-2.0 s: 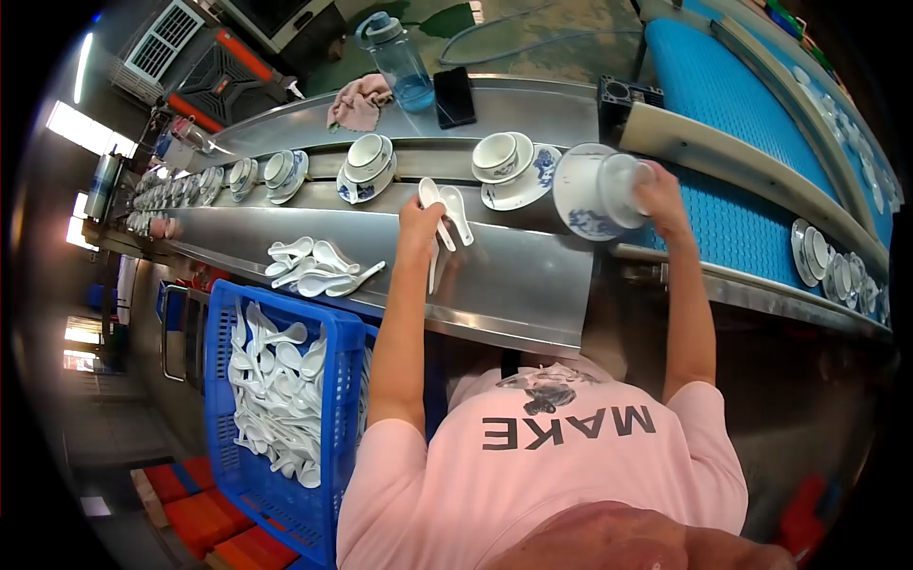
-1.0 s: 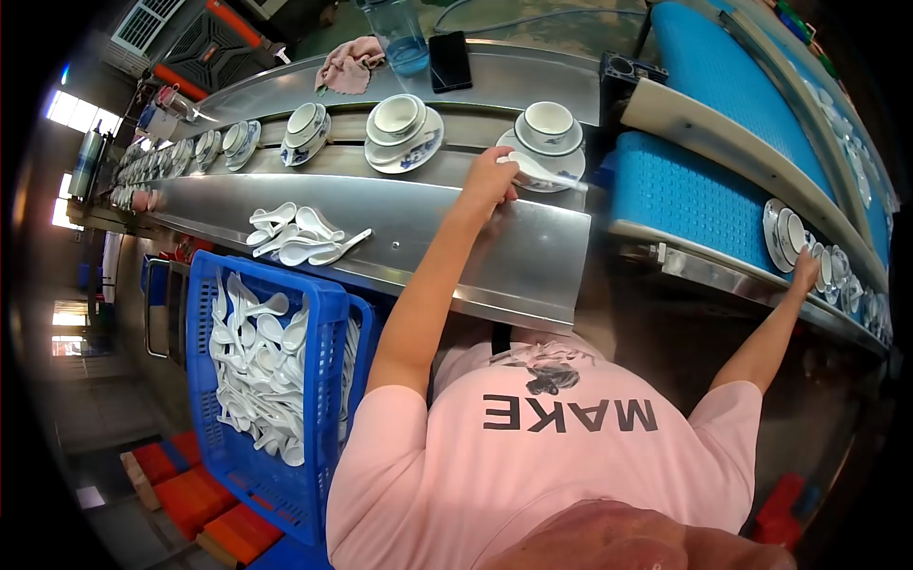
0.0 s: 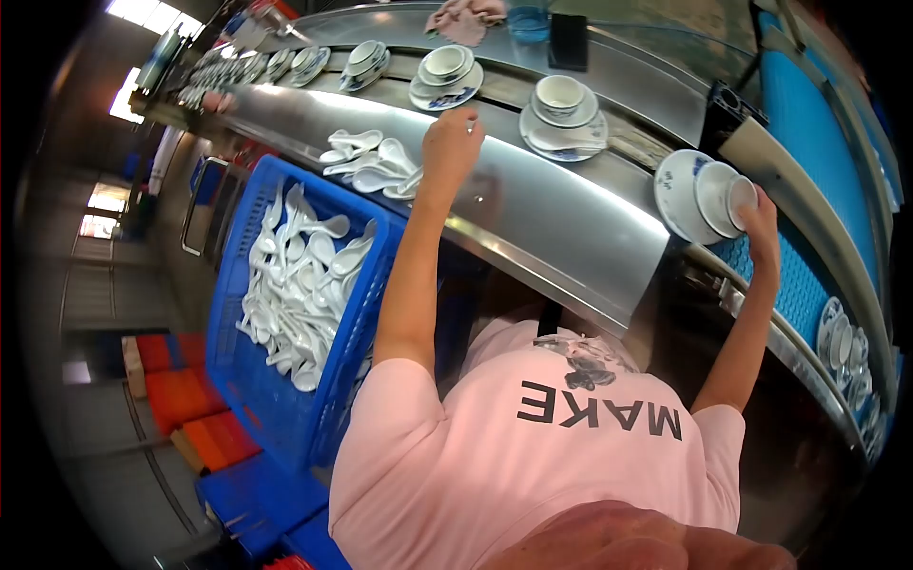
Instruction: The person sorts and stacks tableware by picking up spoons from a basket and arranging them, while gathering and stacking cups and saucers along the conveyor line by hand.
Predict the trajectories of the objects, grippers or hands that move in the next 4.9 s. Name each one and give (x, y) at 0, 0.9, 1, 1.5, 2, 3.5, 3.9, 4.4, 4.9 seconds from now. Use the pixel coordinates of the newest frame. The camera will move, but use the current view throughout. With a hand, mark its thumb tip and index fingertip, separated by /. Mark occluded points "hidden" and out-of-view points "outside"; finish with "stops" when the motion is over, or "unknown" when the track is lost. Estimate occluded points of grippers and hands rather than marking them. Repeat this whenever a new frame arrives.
cup, bowl and saucer set: (706, 197) (409, 48) stops
cup, bowl and saucer set: (835, 335) (819, 317) (818, 313) (790, 272) (696, 164) (486, 56) stops
cup, bowl and saucer set: hidden hidden hidden (836, 324) (836, 324) (789, 263) (712, 170) (612, 123) (613, 102)
bunch of white spoons: (385, 168) (429, 174) (455, 172) (514, 217) (497, 210) (510, 195) (502, 146) (485, 99) (479, 132)
white ceramic spoon: hidden (472, 171) (479, 175) (560, 248) stops
left hand: (477, 125)/(473, 116) (425, 198)/(434, 159) (448, 196)/(460, 161) (537, 197)/(534, 169) (522, 146)/(530, 119) (515, 190)/(511, 182) (510, 136)/(510, 131) (490, 87)/(491, 82) (487, 108)/(487, 109)
right hand: (741, 207)/(738, 185) (838, 315)/(833, 329) (836, 312)/(832, 322) (793, 286)/(797, 275) (696, 158)/(692, 136) (804, 269)/(804, 255) (729, 174)/(727, 151) (634, 121)/(638, 103) (832, 273)/(837, 249)

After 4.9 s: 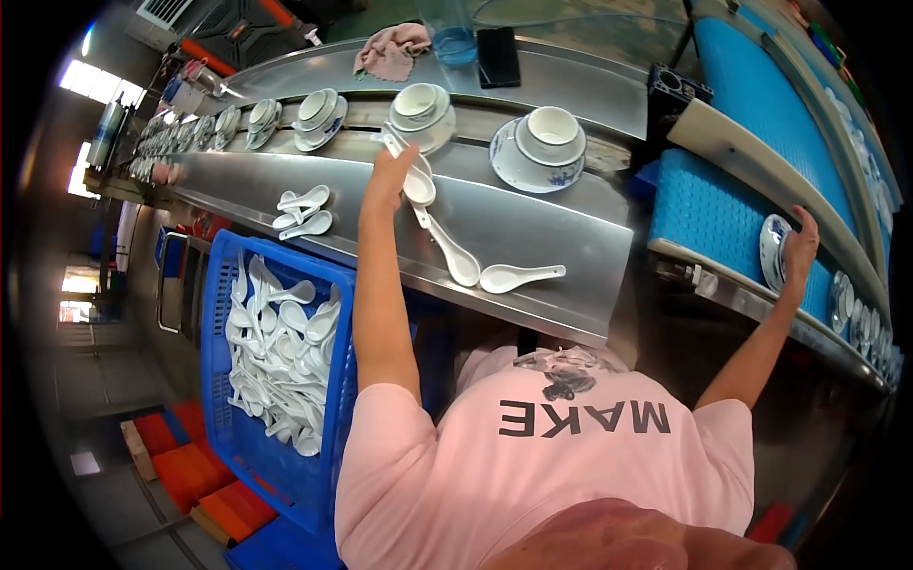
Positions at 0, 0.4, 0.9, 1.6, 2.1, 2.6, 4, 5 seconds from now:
cup, bowl and saucer set: (778, 252) (778, 252) (727, 222) (354, 111) stops
cup, bowl and saucer set: hidden hidden (832, 289) (832, 289) (812, 270) (773, 237) (330, 111) (330, 111)
cup, bowl and saucer set: hidden hidden hidden hidden hidden (845, 300) (809, 266) (619, 178)
bunch of white spoons: (412, 174) (473, 185) (418, 250) (502, 208) (483, 249) (479, 270) hidden hidden
left hand: (415, 149)/(416, 148) (480, 152)/(483, 149) (439, 224)/(430, 209) (504, 183)/(501, 165) (509, 241)/(515, 229) (507, 256)/(502, 250) (395, 115)/(386, 113) (460, 196)/(456, 188)
right hand: (799, 231)/(801, 206) (805, 258)/(803, 231) (743, 229)/(742, 200) (645, 156)/(642, 137) (821, 278)/(822, 294) (781, 251)/(784, 231) (809, 277)/(808, 273) (655, 174)/(649, 153)

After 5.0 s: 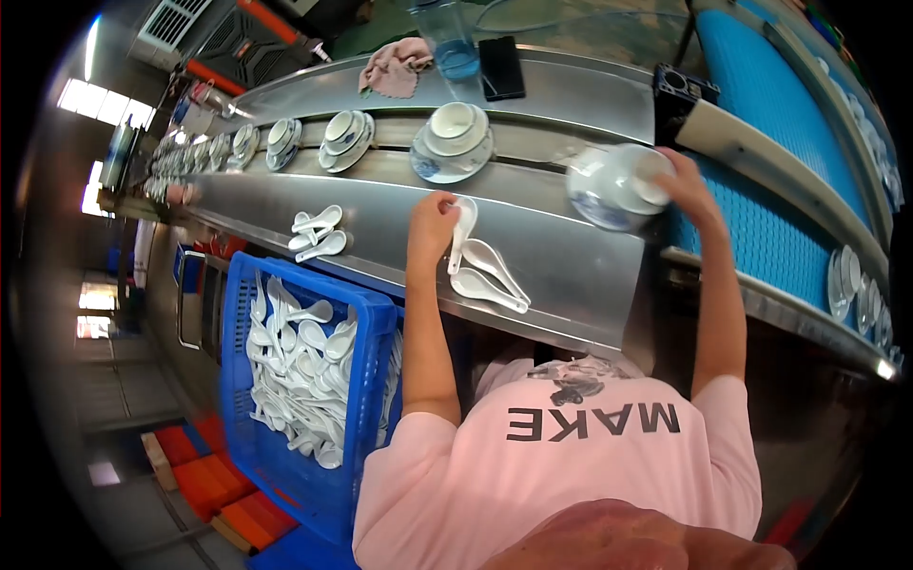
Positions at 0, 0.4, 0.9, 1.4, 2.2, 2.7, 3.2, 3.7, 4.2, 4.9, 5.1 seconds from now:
cup, bowl and saucer set: (618, 185) (400, 132) stops
cup, bowl and saucer set: (845, 281) (845, 281) (826, 267) (709, 208) (502, 140) stops
cup, bowl and saucer set: hidden hidden hidden (831, 270) (831, 270) (831, 270) (831, 270) (831, 270) (798, 248) (599, 172) (601, 164)
white ceramic spoon: (492, 266) (492, 266) (546, 254) (535, 217) hidden hidden hidden hidden hidden hidden hidden
bunch of white spoons: (317, 234) (317, 234) (317, 234) (317, 234) (317, 234) (323, 221) (422, 224) (504, 239) (508, 243) (487, 254) (445, 257)
left hand: (458, 210)/(454, 202) (502, 181)/(500, 172) (548, 255)/(549, 246) (535, 211)/(530, 187) (388, 236)/(387, 212) (316, 246)/(313, 209) (410, 252)/(402, 230) (490, 260)/(484, 245) (494, 257)/(486, 238) (479, 241)/(474, 237) (535, 208)/(532, 203)
right hand: (654, 177)/(648, 155) (731, 185)/(727, 172) (832, 263)/(837, 277) (739, 211)/(731, 194) (618, 315)/(614, 310) (573, 303)/(575, 294) (591, 300)/(592, 288) (800, 267)/(806, 252) (814, 258)/(820, 245) (635, 159)/(634, 147) (695, 187)/(699, 170)

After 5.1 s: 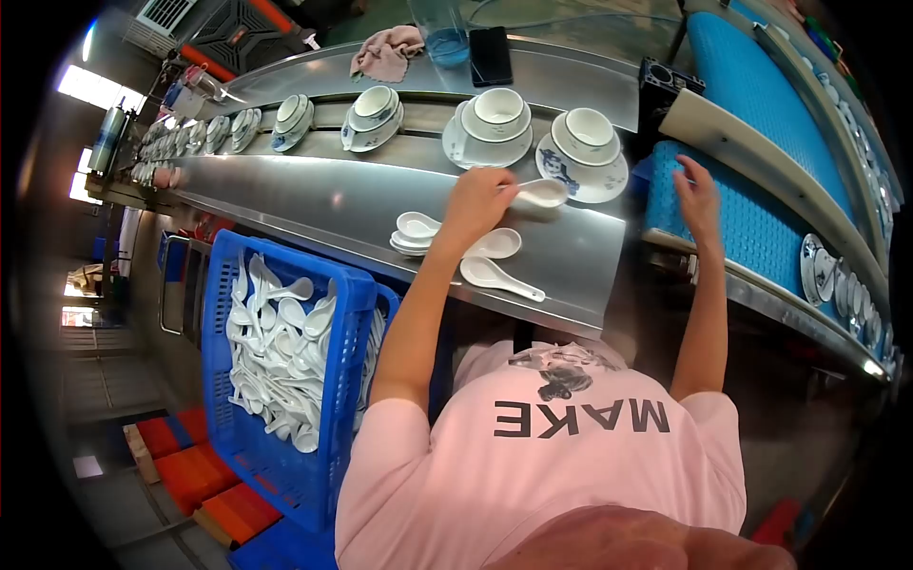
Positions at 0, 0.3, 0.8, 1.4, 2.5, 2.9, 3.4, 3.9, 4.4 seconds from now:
cup, bowl and saucer set: (817, 269) (817, 269) (817, 269) (817, 269) (817, 269) (817, 269) (744, 227) (721, 214) (684, 191)
bunch of white spoons: (428, 235) (428, 235) (422, 232) (430, 227) (509, 255) (496, 253) stops
left hand: (515, 188)/(512, 185) (489, 180)/(490, 167) (422, 251)/(418, 231) (447, 243)/(445, 229) (502, 265)/(500, 236) (493, 262)/(485, 246) (490, 260)/(485, 237) stops
right hand: (676, 174)/(680, 159) (774, 234)/(780, 225) (776, 235)/(783, 229) (774, 242)/(779, 232) (579, 280)/(575, 262) (574, 277)/(567, 258) (782, 220)/(787, 203) (754, 210)/(754, 199) (727, 202)/(726, 181)

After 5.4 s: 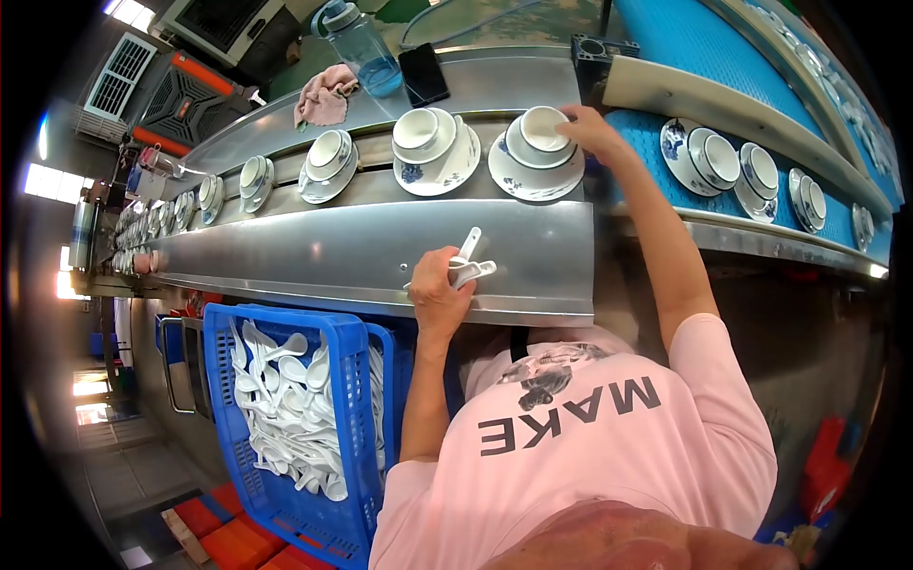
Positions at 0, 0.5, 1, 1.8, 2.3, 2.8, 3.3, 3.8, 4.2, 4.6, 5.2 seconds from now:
cup, bowl and saucer set: (536, 154) (367, 160) stops
cup, bowl and saucer set: (699, 157) (683, 153) (621, 161) (548, 158) (492, 148) stops
cup, bowl and saucer set: (758, 181) (758, 181) (758, 181) (758, 181) (667, 168) (626, 167) (581, 164) (563, 155) stops
cup, bowl and saucer set: (806, 199) (806, 199) (806, 199) (806, 199) (806, 199) (806, 199) (806, 199) (806, 199) (704, 177) (660, 167) (575, 164)
bunch of white spoons: (466, 262) (426, 235) (430, 237) (420, 221) (422, 242) (436, 242) (437, 203) (446, 228) (469, 228) (459, 243) (457, 201)
left hand: (466, 275)/(456, 252) (453, 246)/(445, 240) (442, 220)/(444, 220) (433, 204)/(432, 201) (426, 226)/(430, 220) (441, 227)/(446, 216) (451, 190)/(445, 185) (451, 213)/(450, 203) (472, 215)/(475, 209) (462, 223)/(460, 222) (463, 183)/(452, 176)
right hand: (557, 128)/(557, 121) (702, 136)/(693, 111) (656, 152)/(646, 132) (584, 144)/(588, 128) (682, 151)/(675, 126) (654, 152)/(646, 138) (610, 148)/(605, 132) (649, 136)/(649, 111) (702, 171)/(700, 145) (687, 163)/(680, 144) (603, 145)/(598, 133)

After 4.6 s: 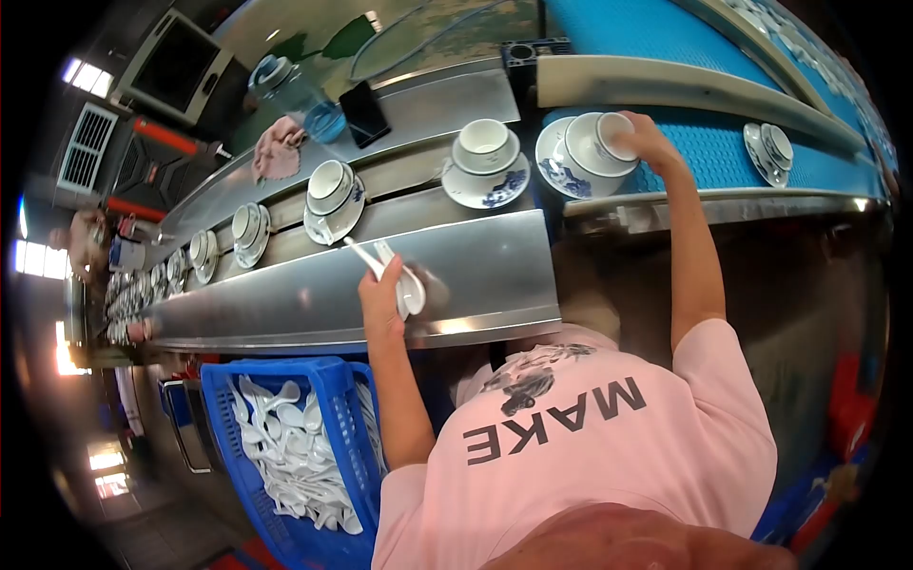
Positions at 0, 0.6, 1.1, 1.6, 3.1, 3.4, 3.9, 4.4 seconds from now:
cup, bowl and saucer set: (588, 154) (500, 172) (495, 168) (495, 168) (495, 168) (495, 168) (495, 168) hidden
cup, bowl and saucer set: (767, 152) (767, 152) (767, 152) (718, 151) (469, 181) (434, 189) (401, 216) (401, 216)
bunch of white spoons: (395, 279) (384, 239) (401, 264) (418, 256) (386, 218) (440, 200) hidden hidden
left hand: (393, 260)/(394, 258) (385, 221)/(376, 216) (377, 248)/(384, 256) (393, 240)/(399, 246) (398, 217)/(389, 211) (447, 210)/(437, 195) (443, 226)/(445, 217) (278, 408)/(266, 411)
right hand: (618, 142)/(608, 123) (520, 146)/(516, 134) (696, 105)/(701, 90) (730, 147)/(737, 137) (497, 151)/(495, 144) (466, 162)/(472, 148) (521, 158)/(513, 148) (630, 150)/(626, 142)

